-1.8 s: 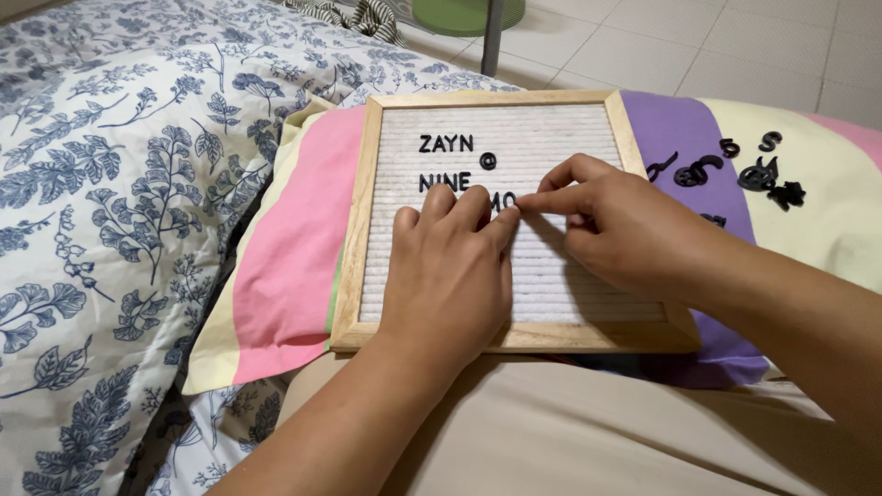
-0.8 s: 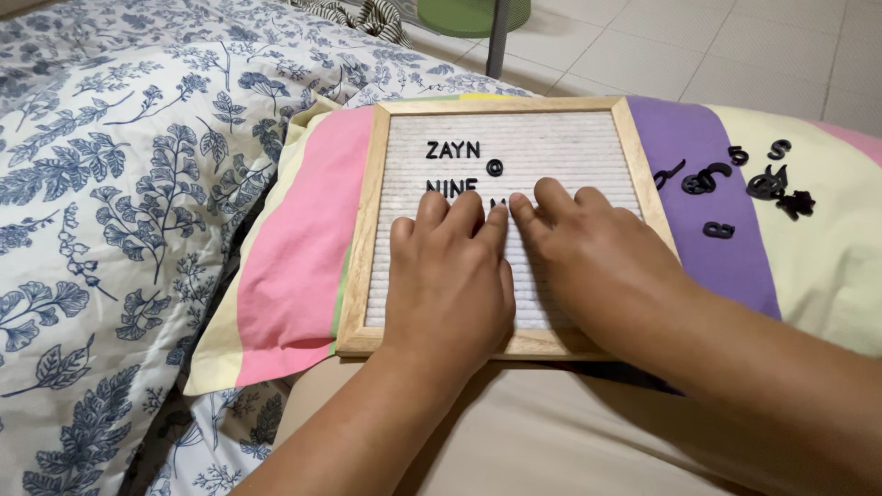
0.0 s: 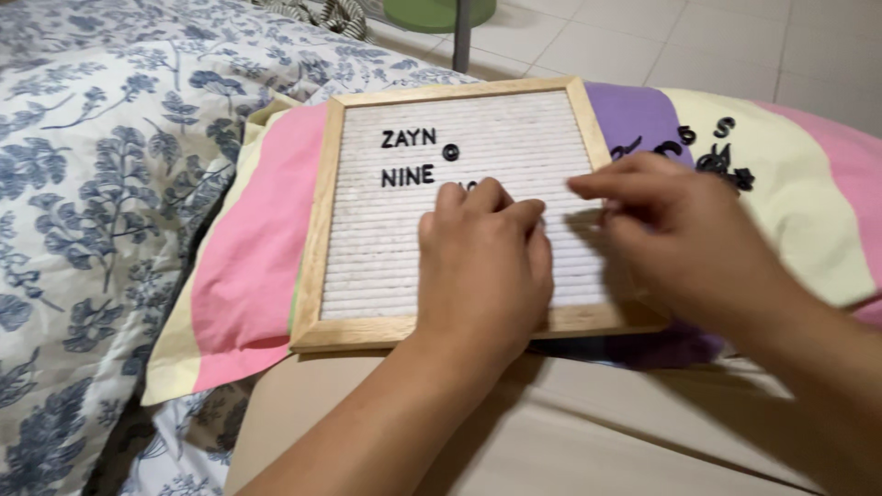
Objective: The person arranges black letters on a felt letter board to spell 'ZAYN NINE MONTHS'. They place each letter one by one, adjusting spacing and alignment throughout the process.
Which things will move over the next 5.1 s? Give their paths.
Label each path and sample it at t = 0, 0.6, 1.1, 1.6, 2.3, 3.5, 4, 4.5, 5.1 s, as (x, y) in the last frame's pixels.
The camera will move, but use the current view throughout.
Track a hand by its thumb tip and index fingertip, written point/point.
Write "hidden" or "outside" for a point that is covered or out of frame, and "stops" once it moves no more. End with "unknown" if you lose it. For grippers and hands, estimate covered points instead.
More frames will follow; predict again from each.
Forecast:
black plastic letter N: (719, 157) (719, 157) (716, 150) (735, 144) (733, 169) (572, 237) (535, 223) (496, 201) (479, 196)
left hand: (538, 228)/(540, 210) (668, 195)/(665, 197) (665, 193)/(660, 200) (660, 200)/(658, 203) (649, 175)/(657, 201) (543, 217)/(532, 242) (496, 219)/(490, 237) (461, 234)/(462, 231) (461, 225)/(463, 223)
right hand: (608, 214)/(569, 190) (741, 160)/(733, 149) (692, 169)/(687, 149) (718, 160)/(714, 152) (679, 196)/(678, 183) (570, 248)/(559, 213) (550, 232)/(547, 206) (513, 211)/(518, 184) (505, 208)/(509, 180)

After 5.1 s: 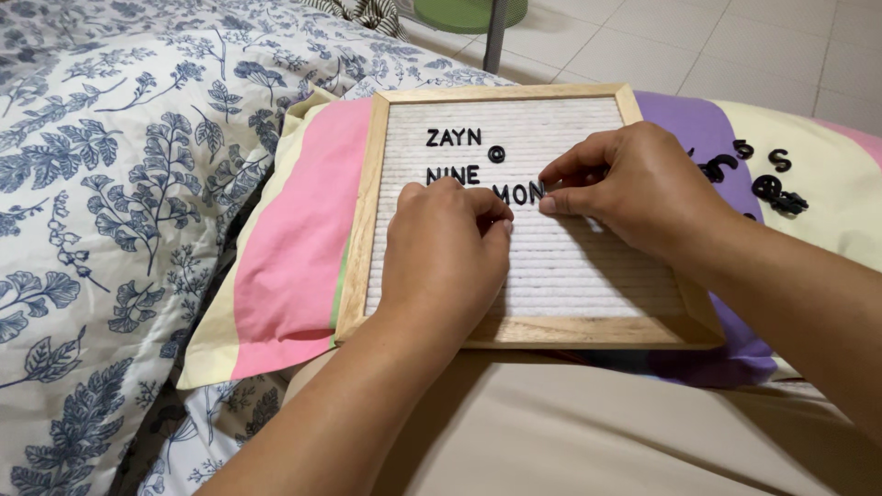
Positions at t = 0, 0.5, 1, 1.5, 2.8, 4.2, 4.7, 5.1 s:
left hand: (501, 223)/(501, 222) (516, 219)/(519, 197) (539, 232)/(539, 199) (539, 229)/(536, 201) (534, 230)/(526, 223) (513, 233)/(512, 231) (574, 249)/(574, 246) (679, 245)/(684, 235)
right hand: (544, 209)/(547, 181) (546, 209)/(549, 181) (549, 203)/(552, 177) (593, 230)/(548, 197) (577, 242)/(546, 205) (575, 231)/(550, 200) (706, 233)/(686, 213) (823, 201)/(810, 187)

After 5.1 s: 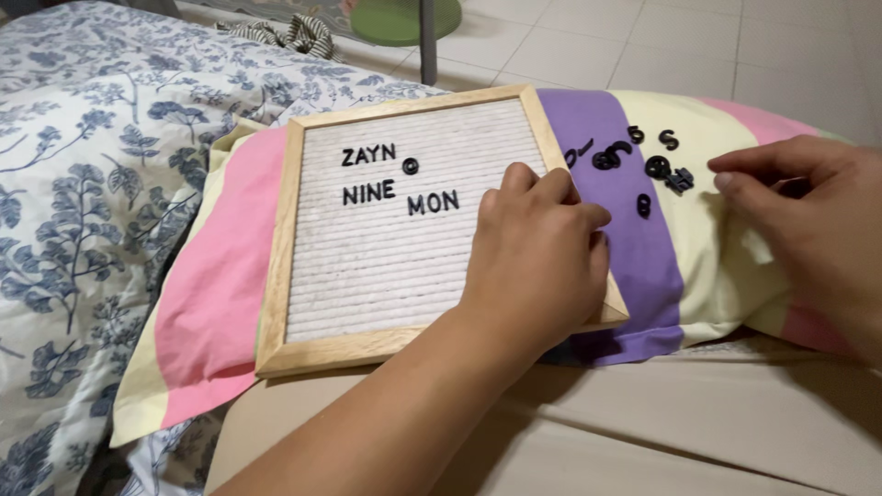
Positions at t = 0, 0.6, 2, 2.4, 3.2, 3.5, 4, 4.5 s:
black plastic letter T: hidden hidden hidden (675, 170) (669, 166) (631, 164) (502, 198) (481, 204)
black plastic letter H: (681, 179) (686, 174) (689, 156) hidden hidden hidden hidden hidden
left hand: (596, 235)/(602, 224) (621, 242)/(621, 240) (637, 248)/(650, 235) (635, 208)/(637, 203) (655, 162)/(643, 175) (626, 180)/(605, 195) (494, 217)/(486, 228) (473, 229)/(467, 236)
right hand: (726, 178)/(716, 165) (690, 190)/(699, 164) (709, 151)/(707, 135) (683, 181)/(678, 154) (694, 169)/(681, 158) (656, 156)/(642, 152) (524, 190)/(516, 197) (489, 194)/(492, 207)

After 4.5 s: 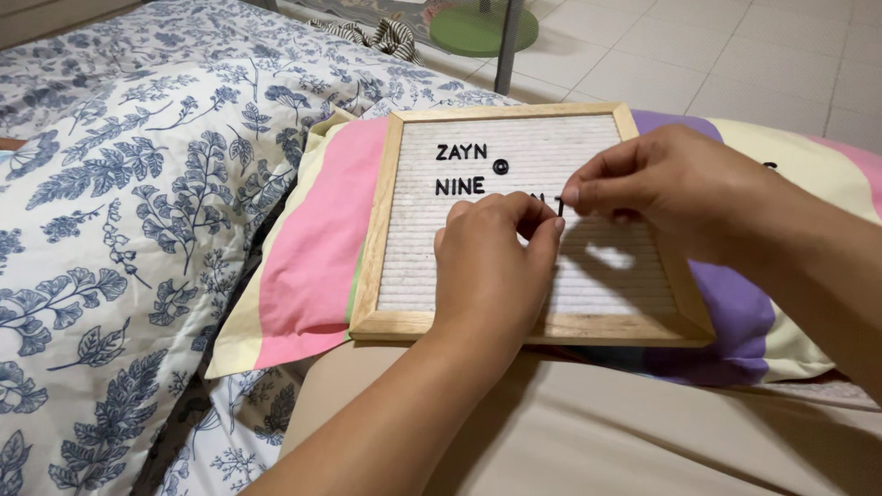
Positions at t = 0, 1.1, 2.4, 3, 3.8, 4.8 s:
left hand: (555, 225)/(546, 232) (561, 241)/(558, 219) (563, 242)/(560, 210) (563, 242)/(556, 211) (563, 241)/(555, 216) (540, 232)/(537, 227)
right hand: (571, 195)/(568, 209) (562, 188)/(565, 182) (566, 196)/(568, 184) (565, 195)/(565, 184) (575, 203)/(563, 192) (591, 238)/(572, 218)

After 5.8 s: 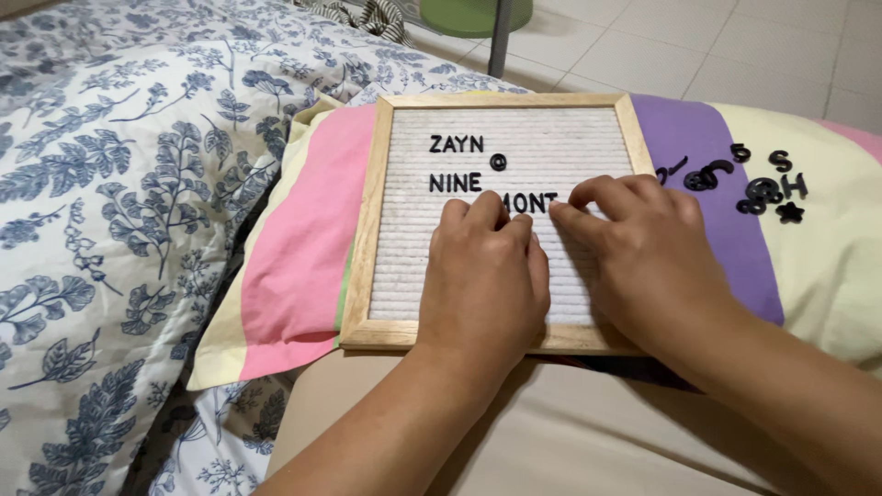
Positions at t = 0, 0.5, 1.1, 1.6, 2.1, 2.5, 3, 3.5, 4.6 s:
left hand: (531, 241)/(528, 236) (527, 242)/(524, 238) (528, 243)/(523, 237) (526, 245)/(524, 239) (529, 241)/(524, 237) (529, 247)/(529, 229) (537, 219)/(548, 198) (531, 211)/(538, 198) (677, 241)/(692, 220)
right hand: (573, 249)/(555, 213) (589, 253)/(558, 202) (591, 247)/(555, 195) (598, 245)/(566, 197) (605, 261)/(558, 212) (617, 267)/(558, 204) (614, 264)/(556, 211) (608, 260)/(551, 214) (827, 228)/(795, 192)

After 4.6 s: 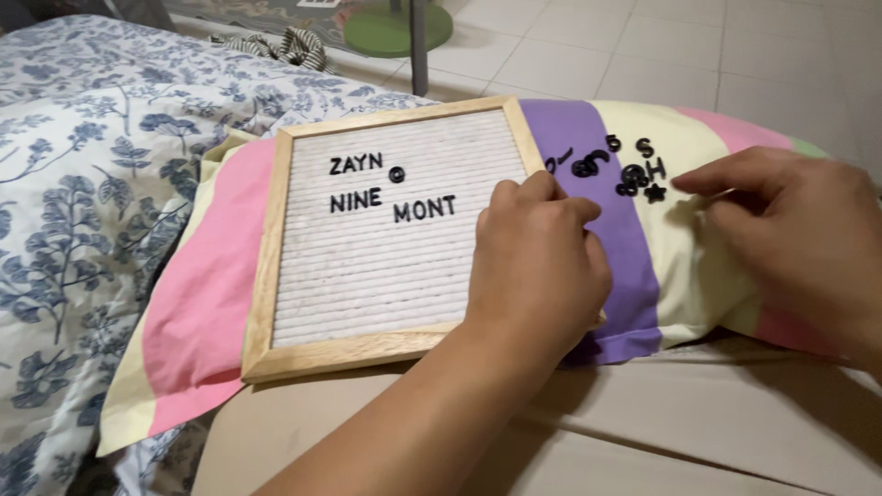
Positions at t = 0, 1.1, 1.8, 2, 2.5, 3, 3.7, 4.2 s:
black plastic letter H: (656, 169) (639, 174) (496, 219) (485, 224) (477, 225) (478, 215) (474, 202) (471, 204)
left hand: (581, 237)/(594, 215) (602, 233)/(615, 211) (497, 226)/(496, 216) (490, 231)/(498, 225) (483, 238)/(492, 234) (483, 225)/(489, 219) (462, 262)/(472, 232) (466, 249)/(477, 232)
right hand: (715, 208)/(685, 178) (642, 181)/(646, 178) (517, 202)/(513, 218) (509, 196)/(505, 220) (504, 232)/(491, 216) (503, 198)/(502, 204) (492, 189)/(492, 187) (486, 187)/(493, 191)

